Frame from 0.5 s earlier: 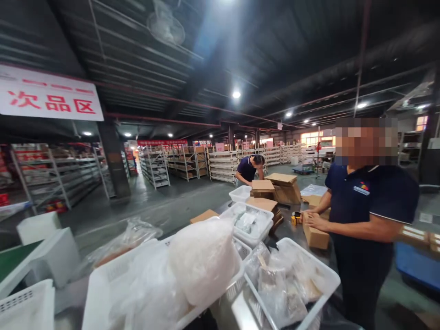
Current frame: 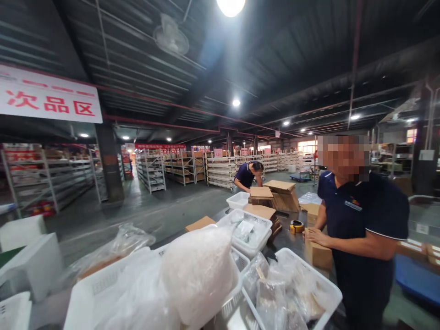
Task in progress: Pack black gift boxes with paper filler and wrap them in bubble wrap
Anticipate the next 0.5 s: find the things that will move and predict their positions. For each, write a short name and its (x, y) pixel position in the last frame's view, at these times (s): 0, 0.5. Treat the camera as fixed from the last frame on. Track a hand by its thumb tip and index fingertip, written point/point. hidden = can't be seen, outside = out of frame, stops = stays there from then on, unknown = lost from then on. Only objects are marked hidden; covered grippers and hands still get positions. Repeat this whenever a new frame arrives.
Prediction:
right hand: (326, 192)/(296, 197) outside

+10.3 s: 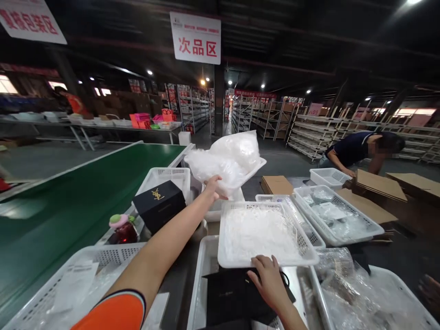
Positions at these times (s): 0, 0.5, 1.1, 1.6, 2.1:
white basket of shredded paper: (263, 234) (263, 238) (263, 243) (261, 240) (262, 235)

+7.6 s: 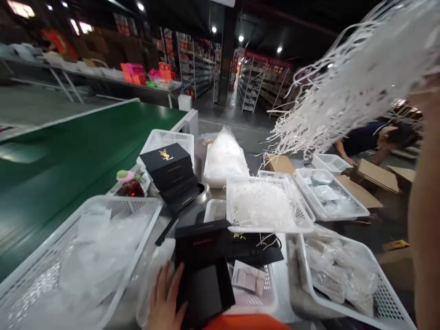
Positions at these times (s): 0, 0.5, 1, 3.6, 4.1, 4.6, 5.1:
black gift box with hinged lid: (203, 275) (191, 291) (191, 272) (202, 265) (202, 265) (199, 272) (197, 272)
bunch of white shredded paper: hidden (210, 273) (195, 287) (200, 281) (201, 288) (196, 290) (188, 292)
left hand: (177, 290)/(180, 264) (183, 281)/(182, 267) (182, 285)/(182, 286) (185, 287)/(195, 272) (176, 296)/(200, 275) (176, 289)/(164, 257) (169, 297)/(169, 311)

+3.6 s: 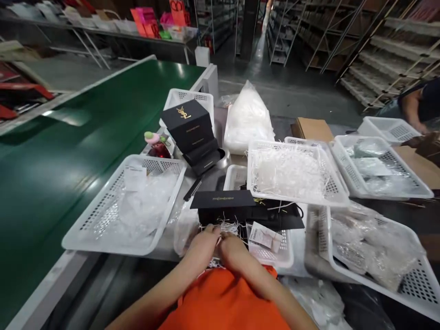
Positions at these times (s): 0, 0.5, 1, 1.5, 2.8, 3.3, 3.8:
bunch of white shredded paper: (223, 235) (225, 241) (220, 241) (213, 241) (223, 241) (215, 245) (211, 245)
left hand: (210, 237)/(219, 227) (203, 243)/(223, 231) (203, 237)/(193, 211) (198, 242)/(198, 252) (217, 245)/(223, 245) (205, 245)/(216, 243) unknown

